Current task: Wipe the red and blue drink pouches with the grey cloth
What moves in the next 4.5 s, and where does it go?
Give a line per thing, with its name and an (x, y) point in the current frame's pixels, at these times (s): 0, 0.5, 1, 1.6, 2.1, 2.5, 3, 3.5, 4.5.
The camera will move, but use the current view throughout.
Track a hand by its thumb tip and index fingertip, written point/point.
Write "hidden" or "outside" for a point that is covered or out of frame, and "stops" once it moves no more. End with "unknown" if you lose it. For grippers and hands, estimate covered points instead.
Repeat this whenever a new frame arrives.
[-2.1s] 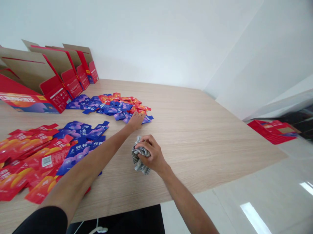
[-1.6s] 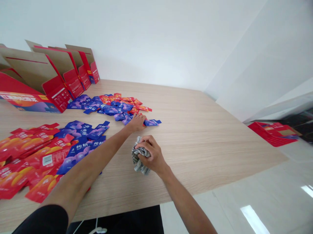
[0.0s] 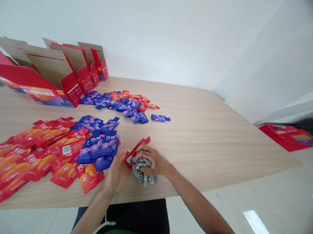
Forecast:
grey striped cloth: (143, 172) (140, 172) (145, 155) (142, 161) (142, 161) (141, 163) (144, 159) (148, 158) (141, 158)
red drink pouch: (137, 151) (137, 149) (138, 167) (137, 153) (136, 151) (136, 151) (137, 154) (136, 156) (141, 173)
left hand: (127, 149)/(133, 154) (133, 151)/(136, 155) (137, 159)/(138, 156) (133, 155)/(135, 153) (133, 152)/(136, 151) (132, 153)/(135, 152) (131, 155)/(136, 151) (138, 156)/(138, 151) (141, 160)/(141, 152)
right hand: (137, 168)/(135, 164) (131, 173)/(129, 166) (144, 150)/(140, 146) (137, 158)/(136, 153) (137, 157)/(136, 154) (135, 160)/(133, 157) (139, 155)/(136, 151) (146, 163)/(142, 149) (141, 156)/(135, 151)

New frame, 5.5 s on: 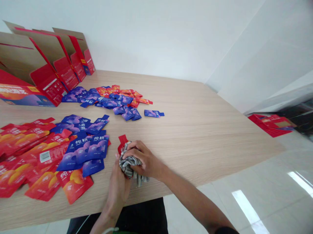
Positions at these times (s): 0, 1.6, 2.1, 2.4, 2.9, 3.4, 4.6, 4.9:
grey striped cloth: (131, 167) (137, 159) (140, 162) (139, 162) (139, 162) (138, 163) (151, 151) (149, 153)
red drink pouch: (123, 147) (130, 157) (126, 146) (125, 143) (125, 140) (103, 137) (105, 146) (105, 146)
blue drink pouch: (153, 114) (153, 114) (153, 114) (153, 114) (153, 114) (153, 114) (152, 116) (147, 124)
left hand: (119, 153)/(126, 147) (121, 149)/(134, 147) (132, 149)/(124, 137) (138, 155)/(136, 140) (128, 154)/(134, 149) (108, 146)/(110, 140) (152, 123)/(151, 117) unknown
right hand: (126, 165)/(123, 160) (134, 156)/(129, 151) (138, 163)/(132, 156) (136, 162)/(132, 156) (136, 164)/(132, 157) (134, 164)/(130, 156) (151, 147)/(147, 143) (150, 150)/(145, 145)

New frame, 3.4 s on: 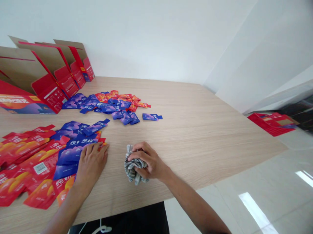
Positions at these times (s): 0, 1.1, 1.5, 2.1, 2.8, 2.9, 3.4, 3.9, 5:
grey striped cloth: (135, 167) (147, 155) (145, 157) (137, 160) (130, 171) (130, 166) (130, 173) (130, 173) (130, 176)
red drink pouch: (101, 142) (104, 151) stops
blue drink pouch: (151, 117) (151, 120) (145, 127) (127, 153) (115, 159) (119, 160) (117, 158) stops
left hand: (107, 151)/(109, 145) (150, 126)/(149, 120) unknown
right hand: (131, 168)/(128, 161) (147, 151)/(143, 147) (146, 154)/(142, 149) (137, 154)/(132, 150) (121, 170)/(119, 164) (122, 166)/(120, 160) (122, 176)/(120, 168) (123, 176)/(121, 170) (123, 180)/(120, 174)

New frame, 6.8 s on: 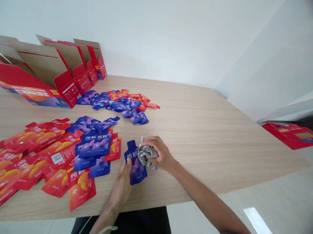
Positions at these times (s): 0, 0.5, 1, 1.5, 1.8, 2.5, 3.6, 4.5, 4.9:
grey striped cloth: (147, 154) (136, 178) (142, 160) (137, 180) (138, 170) (138, 178) (136, 179) (150, 148) (151, 147)
blue drink pouch: (135, 163) (127, 154) (126, 156) (126, 157) (134, 164) (128, 159) (131, 158) (133, 155) (119, 155)
left hand: (131, 157)/(133, 154) (124, 155)/(131, 157) unknown
right hand: (144, 156)/(141, 147) (133, 180)/(128, 178) (137, 159)/(134, 153) (132, 182)/(127, 178) (134, 170)/(130, 165) (137, 180)/(130, 179) (136, 181)/(129, 183) (149, 145)/(143, 140) (150, 144)/(144, 140)

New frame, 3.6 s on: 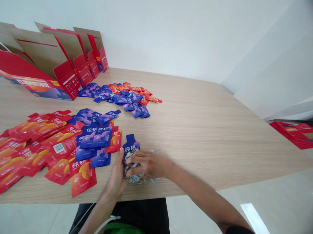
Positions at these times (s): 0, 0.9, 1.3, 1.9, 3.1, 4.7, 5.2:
grey striped cloth: (135, 171) (150, 142) (151, 140) (151, 142) (160, 134) (155, 149) (148, 154)
blue drink pouch: (131, 151) (133, 148) (119, 147) (125, 147) stops
red drink pouch: hidden (145, 101) (145, 101) (145, 101) (158, 110) (141, 145) (137, 145)
left hand: (126, 150)/(135, 145) (135, 147)/(129, 130) (120, 143)/(120, 135) (129, 135)/(127, 128) (157, 115)/(157, 109) (139, 147)/(139, 137) unknown
right hand: (135, 173)/(128, 174) (149, 138)/(143, 134) (150, 138)/(144, 133) (150, 138)/(144, 135) (159, 129)/(155, 124) (153, 140)/(147, 135) (142, 151)/(137, 144)

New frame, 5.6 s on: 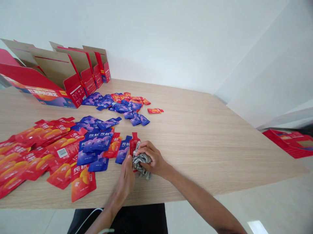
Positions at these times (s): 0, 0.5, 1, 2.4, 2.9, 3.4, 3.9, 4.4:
grey striped cloth: (142, 164) (145, 158) (142, 166) (143, 161) (139, 168) (148, 153) (153, 150) (140, 170)
red drink pouch: (134, 148) (141, 158) (134, 152) (139, 159) (133, 153) (141, 158) (136, 156) (129, 147)
left hand: (129, 153)/(137, 149) (137, 160)/(145, 153) (130, 158)/(138, 153) (134, 160)/(138, 153) (129, 158)/(135, 149) (138, 160)/(138, 148) (138, 157)/(138, 153) (126, 153)/(135, 151)
right hand: (137, 163)/(134, 157) (143, 153)/(140, 149) (135, 166)/(134, 161) (137, 160)/(135, 155) (135, 170)/(132, 167) (143, 152)/(141, 147) (152, 143)/(150, 140) (137, 171)/(132, 169)

